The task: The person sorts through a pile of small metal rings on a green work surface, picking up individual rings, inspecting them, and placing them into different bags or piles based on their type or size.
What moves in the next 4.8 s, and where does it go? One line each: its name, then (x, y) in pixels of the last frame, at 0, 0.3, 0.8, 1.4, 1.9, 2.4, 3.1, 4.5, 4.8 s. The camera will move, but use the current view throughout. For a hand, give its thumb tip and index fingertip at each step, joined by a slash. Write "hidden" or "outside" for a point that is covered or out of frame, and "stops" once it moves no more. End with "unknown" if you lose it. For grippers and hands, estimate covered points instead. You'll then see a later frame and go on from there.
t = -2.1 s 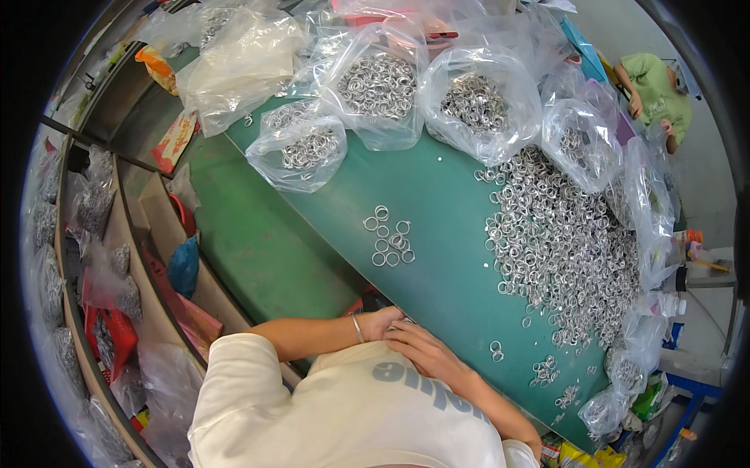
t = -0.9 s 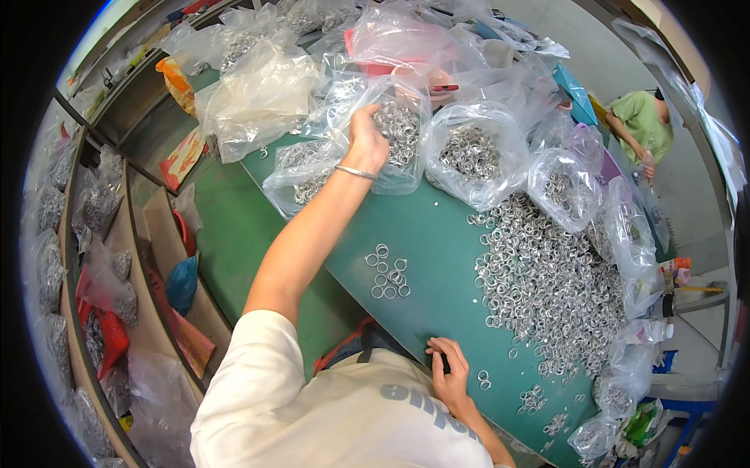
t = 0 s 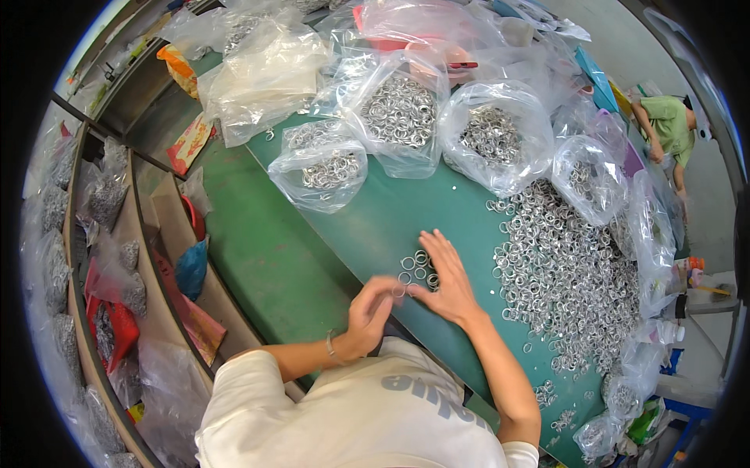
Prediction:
small batch of silver rings: (418, 271) (400, 281) (393, 277) (384, 272) hidden hidden hidden hidden hidden
clump of silver rings: hidden hidden hidden hidden hidden (515, 259) (479, 231) (472, 256) (459, 260)
silver ring: hidden hidden hidden hidden hidden hidden hidden (494, 287) (482, 306)
left hand: (393, 300)/(403, 285) (379, 309)/(397, 325) (392, 312)/(400, 323) (402, 252)/(407, 271) (418, 128)/(406, 106) (502, 273)/(524, 263) (485, 232)/(488, 214) (471, 278)/(484, 260) (464, 302)/(479, 287)
right hand: (408, 285)/(422, 239) (390, 303)/(387, 267) (371, 359)/(363, 343) (438, 332)/(429, 328) (463, 330)/(470, 312) (509, 304)/(524, 287) (520, 292)/(533, 275) (489, 300)/(497, 290) (478, 315)/(484, 304)

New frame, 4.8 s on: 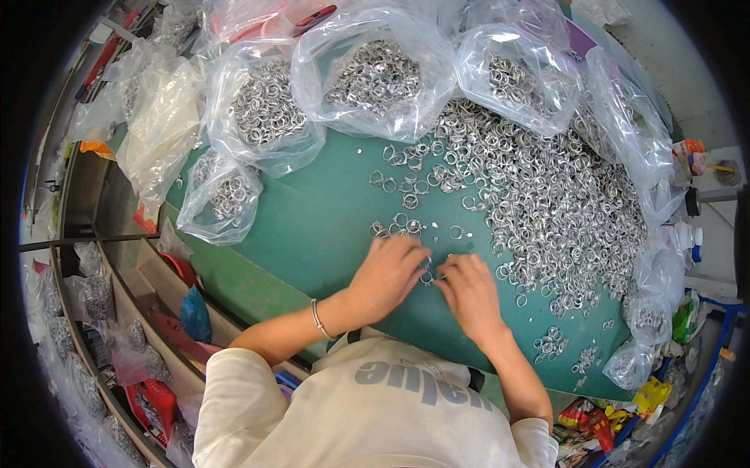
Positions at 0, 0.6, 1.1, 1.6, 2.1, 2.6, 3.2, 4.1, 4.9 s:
silver ring: (427, 277) (434, 296) (420, 292) (420, 292) (420, 292) (420, 292) (420, 292) hidden hidden
silver ring: (439, 273) (441, 285) (432, 287) (432, 287) (432, 287) hidden hidden hidden hidden
silver ring: hidden hidden hidden hidden (383, 223) (410, 252) (381, 246) (320, 206) (312, 198)
silver ring: hidden hidden hidden hidden hidden hidden hidden (378, 177) (391, 217)
left hand: (418, 273)/(428, 253) (424, 313)/(432, 300) (378, 228)/(380, 206) (377, 228)/(379, 204) (386, 234)/(384, 224) (400, 249)/(405, 246) (375, 249)/(377, 246) (327, 210)/(328, 195) (383, 224)/(386, 214)
right hand: (442, 281)/(444, 268) (447, 287)/(446, 277) (446, 224)/(448, 220) (475, 221)/(475, 210) (437, 273)/(437, 264) (419, 261)/(417, 247) (417, 240)/(421, 229) (397, 204)/(392, 186) (396, 229)/(397, 216)

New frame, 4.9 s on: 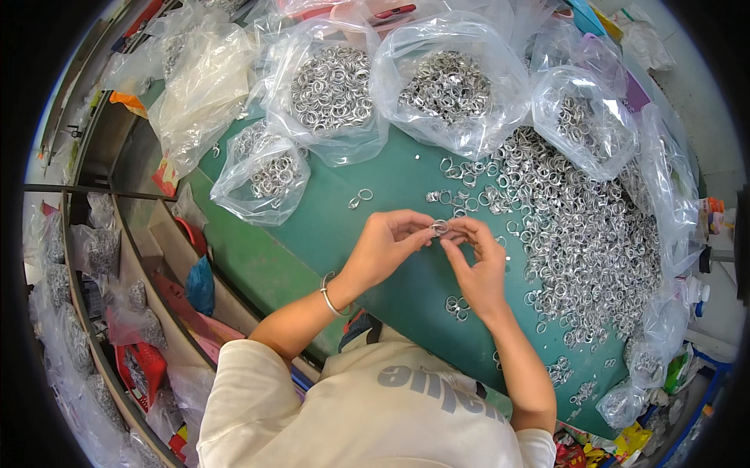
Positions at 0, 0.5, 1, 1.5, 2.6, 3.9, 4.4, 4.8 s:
silver ring: (439, 228) (455, 241) (441, 245) (367, 197) (361, 187) (361, 187) (361, 187) hidden
left hand: (431, 233)/(434, 224) (438, 251)/(442, 240) (431, 239)/(434, 235) (364, 201)/(364, 188) (417, 187)/(423, 171) (440, 202)/(443, 190) (426, 238)/(431, 223) (372, 206)/(364, 184)
right hand: (443, 240)/(446, 228) (464, 241)/(455, 243) (453, 254)/(446, 244) (465, 249)/(468, 237) (473, 227)/(478, 220) (489, 219)/(486, 205) (481, 212)/(481, 210) (476, 209)/(479, 207)

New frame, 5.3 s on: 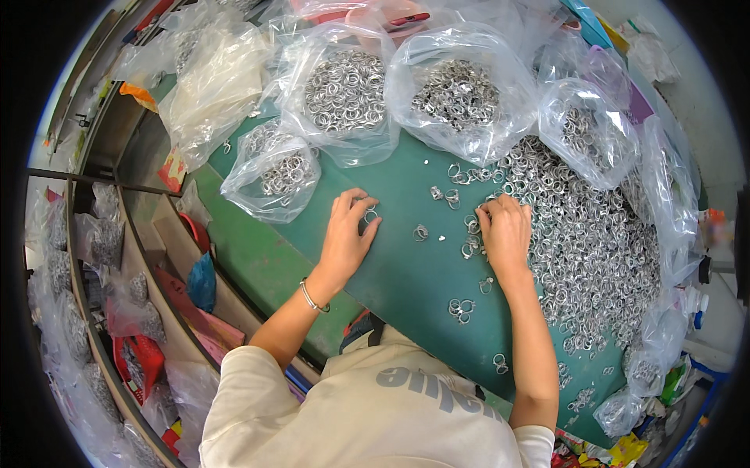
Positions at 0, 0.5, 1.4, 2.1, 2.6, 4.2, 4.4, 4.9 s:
left hand: (378, 223)/(375, 203) (384, 238)/(388, 212) (433, 237)/(440, 212) (371, 227)/(378, 216) (427, 201)/(438, 183) (449, 205)/(466, 175) (455, 193)/(467, 179) (454, 199)/(466, 194)
right hand: (480, 210)/(486, 211) (407, 236)/(408, 231) (509, 251)/(513, 248) (455, 241)/(455, 230) (467, 212)/(468, 207) (494, 224)/(494, 207) (480, 189)/(488, 174) (515, 233)/(522, 226)

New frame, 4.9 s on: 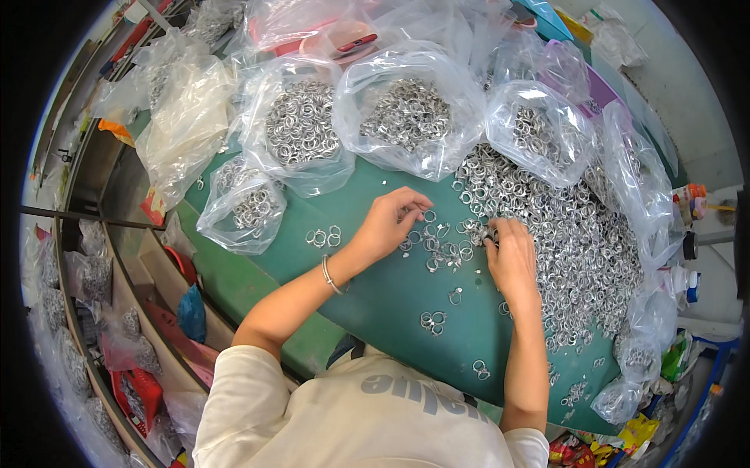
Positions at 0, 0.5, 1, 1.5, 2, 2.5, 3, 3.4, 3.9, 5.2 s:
silver ring: hidden hidden hidden (440, 224) (513, 226) hidden hidden hidden hidden hidden
left hand: (416, 215)/(427, 208) (416, 228)/(432, 213) (427, 191)/(431, 182) (435, 222)/(440, 207) (503, 237)/(513, 234) (614, 132)/(631, 112) (426, 224)/(437, 202) (429, 223)/(431, 210) (431, 229)/(439, 212) (447, 265)/(456, 257)
right hand: (482, 241)/(487, 232) (459, 245)/(463, 245) (466, 237)/(459, 236) (450, 229)/(453, 222) (479, 250)/(479, 242) (471, 270)/(468, 259) (484, 272)/(485, 249) (472, 244)/(478, 221) (498, 246)/(493, 243) (471, 275)/(476, 268)

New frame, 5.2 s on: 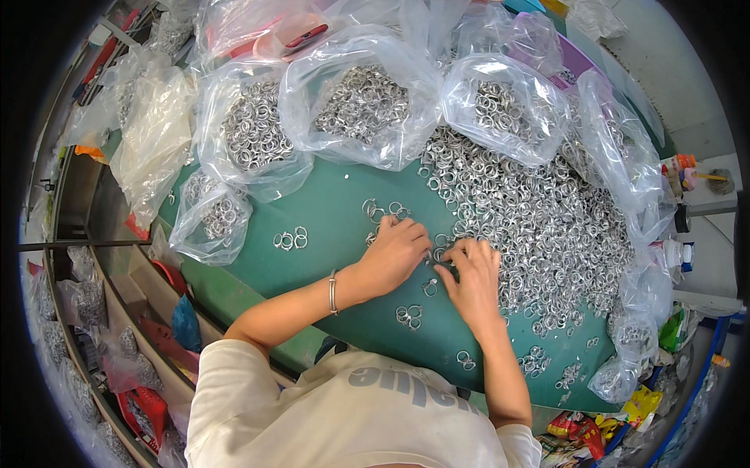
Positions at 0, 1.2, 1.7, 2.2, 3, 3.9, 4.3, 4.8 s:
silver ring: (436, 254) (429, 279) (421, 275) hidden hidden hidden hidden hidden
silver ring: hidden hidden hidden hidden (428, 242) (415, 214) stops
silver ring: hidden hidden hidden hidden (476, 253) (451, 272) hidden hidden
left hand: (421, 256)/(430, 247) (419, 276)/(434, 269) (418, 268)/(428, 268) (419, 265)/(430, 256) (425, 253)/(428, 238) (423, 246)/(429, 222) (417, 280)/(423, 273) (380, 272)/(387, 263)
right hand: (446, 264)/(451, 257) (435, 275)/(432, 276) (421, 285)/(424, 264) (632, 228)/(642, 220) (473, 258)/(476, 253) (446, 286)/(454, 265) (457, 255)/(462, 240) (458, 251)/(458, 244)

